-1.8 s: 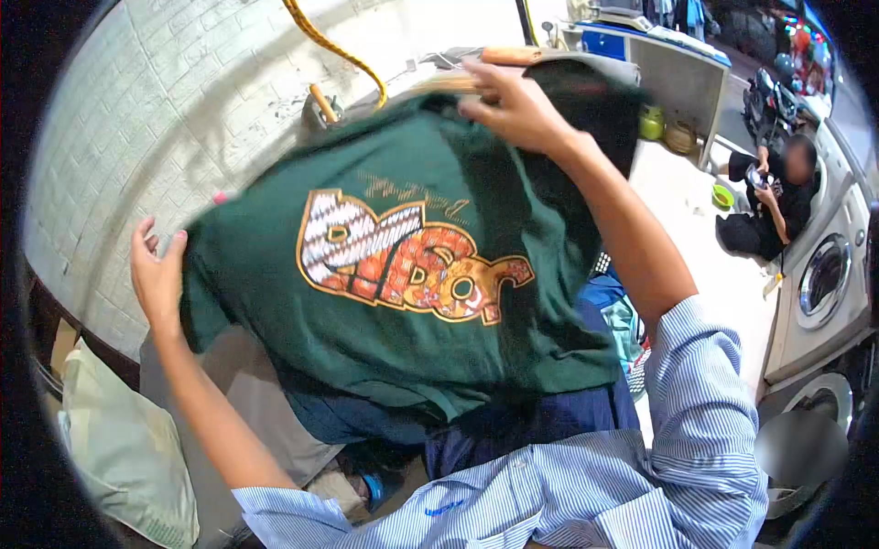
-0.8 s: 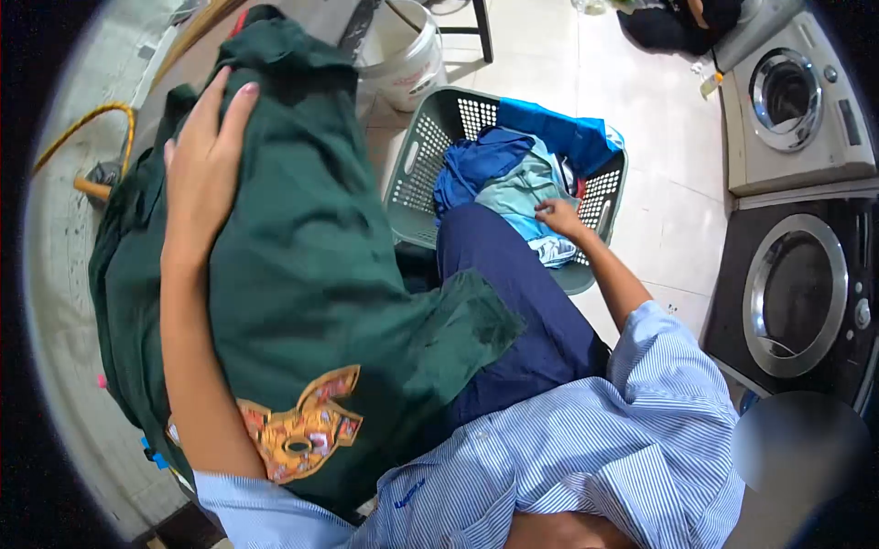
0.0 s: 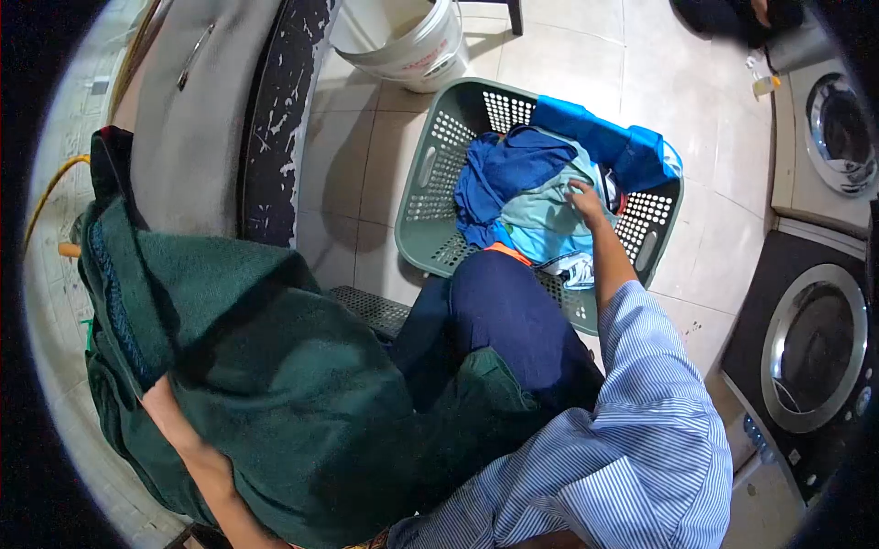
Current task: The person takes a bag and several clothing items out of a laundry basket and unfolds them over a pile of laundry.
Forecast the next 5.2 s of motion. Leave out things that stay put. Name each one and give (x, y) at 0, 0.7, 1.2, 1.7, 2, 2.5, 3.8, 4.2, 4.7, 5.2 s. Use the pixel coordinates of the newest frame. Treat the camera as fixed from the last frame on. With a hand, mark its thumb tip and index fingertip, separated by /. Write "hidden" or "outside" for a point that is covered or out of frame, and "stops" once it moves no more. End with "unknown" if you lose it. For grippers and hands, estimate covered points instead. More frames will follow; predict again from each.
light turquoise towel: (547, 217) (563, 251) (572, 470) outside outside outside outside (524, 398) (677, 490) (518, 397)
left hand: (174, 368)/(147, 320) (169, 308)/(116, 255) (509, 524)/(490, 499) outside outside outside outside (442, 527)/(435, 520) outside (427, 531)/(422, 520)
right hand: (568, 190)/(561, 186) (558, 283)/(550, 278) (609, 478)/(599, 491) outside outside outside unknown

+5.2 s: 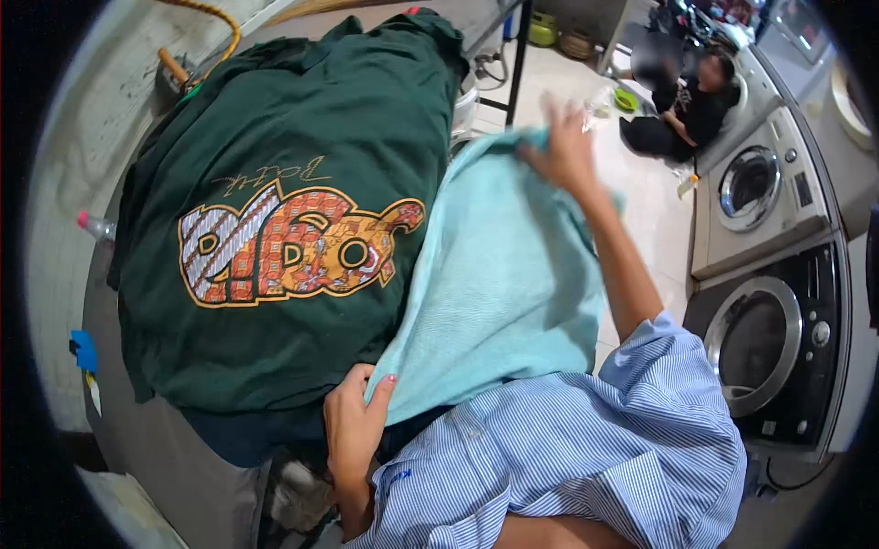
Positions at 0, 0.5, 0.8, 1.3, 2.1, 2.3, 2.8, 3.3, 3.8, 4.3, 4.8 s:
light turquoise towel: (494, 274) (473, 307) stops
left hand: (394, 391)/(386, 388) (429, 468)/(437, 410) (372, 534)/(398, 503) (317, 519)/(344, 489) (261, 478)/(294, 468) (242, 475)/(279, 468) (214, 448)/(265, 446) (199, 403)/(261, 415) (167, 416)/(252, 441) (157, 441)/(265, 480) (122, 421)/(278, 485)
right hand: (530, 148)/(547, 105) (475, 278)/(475, 252) stops

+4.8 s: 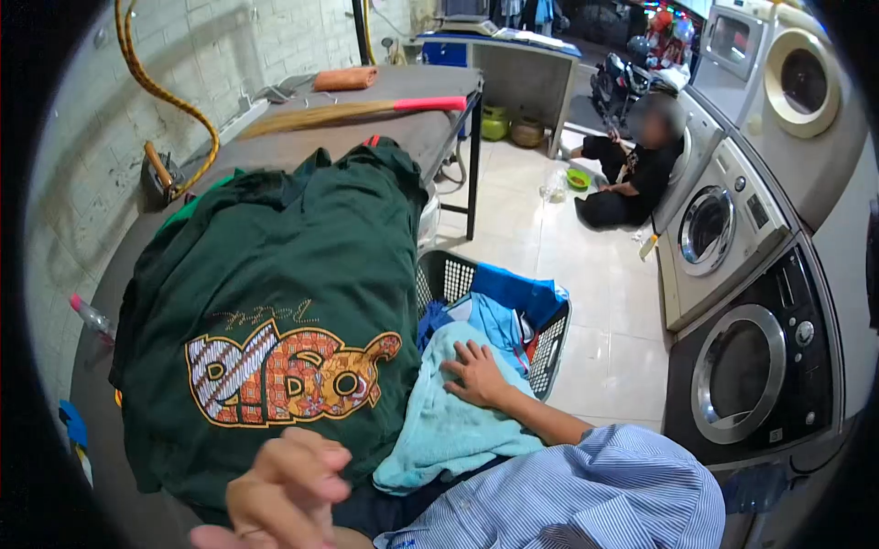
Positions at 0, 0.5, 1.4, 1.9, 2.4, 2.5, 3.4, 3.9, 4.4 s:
left hand: (194, 518)/outside (429, 439)/(442, 429) (456, 435)/(441, 408) (457, 431)/(442, 404) (447, 432)/(432, 404) (435, 431)/(416, 405) (426, 445)/(410, 435) stops
right hand: (449, 382)/(447, 362) (449, 378)/(443, 354) (411, 347)/(412, 302) (459, 384)/(458, 353) (465, 387)/(464, 355) (469, 387)/(468, 355) (503, 378)/(512, 369) stops

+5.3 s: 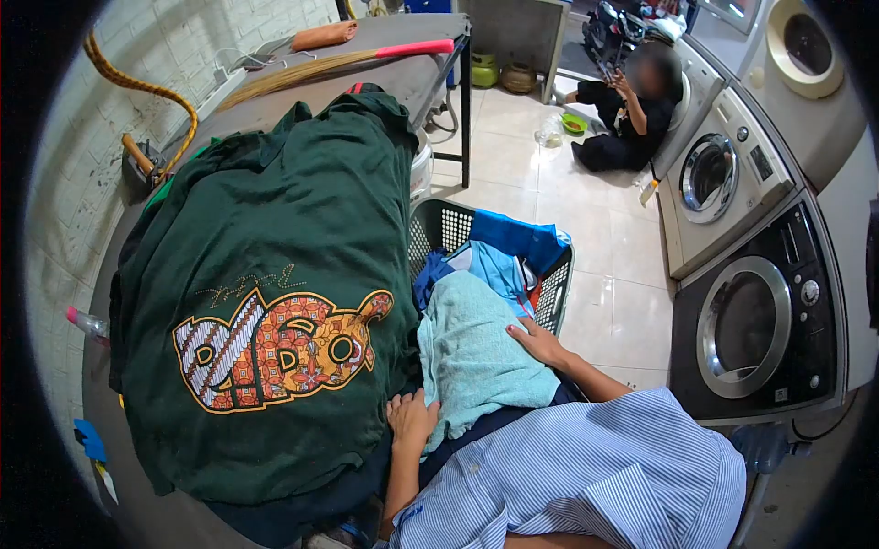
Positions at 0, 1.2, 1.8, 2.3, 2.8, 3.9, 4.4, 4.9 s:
left hand: (435, 403)/(418, 395) (436, 404)/(419, 384) (437, 404)/(420, 384) (437, 405)/(421, 385) (437, 405)/(421, 385) (444, 389)/(424, 371) stops

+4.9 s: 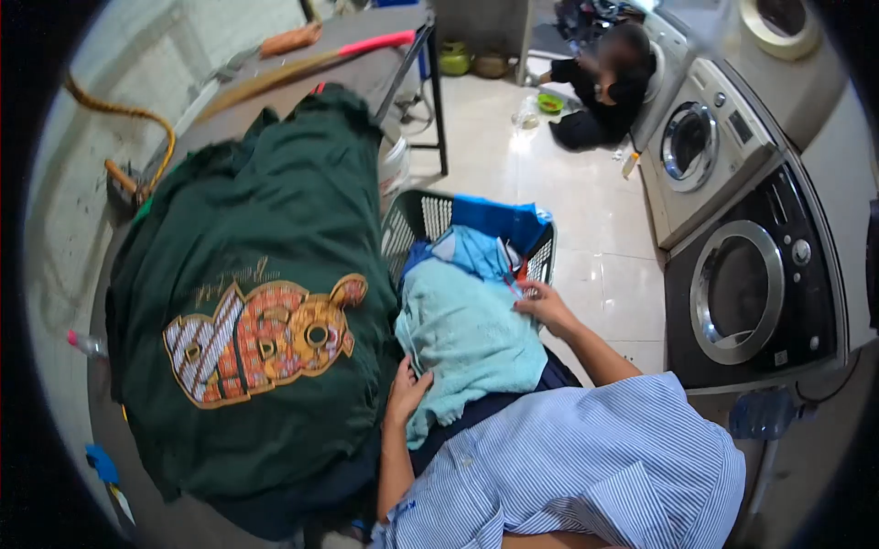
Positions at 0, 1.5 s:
right hand: (516, 303)/(513, 289) (460, 285)/(449, 271)

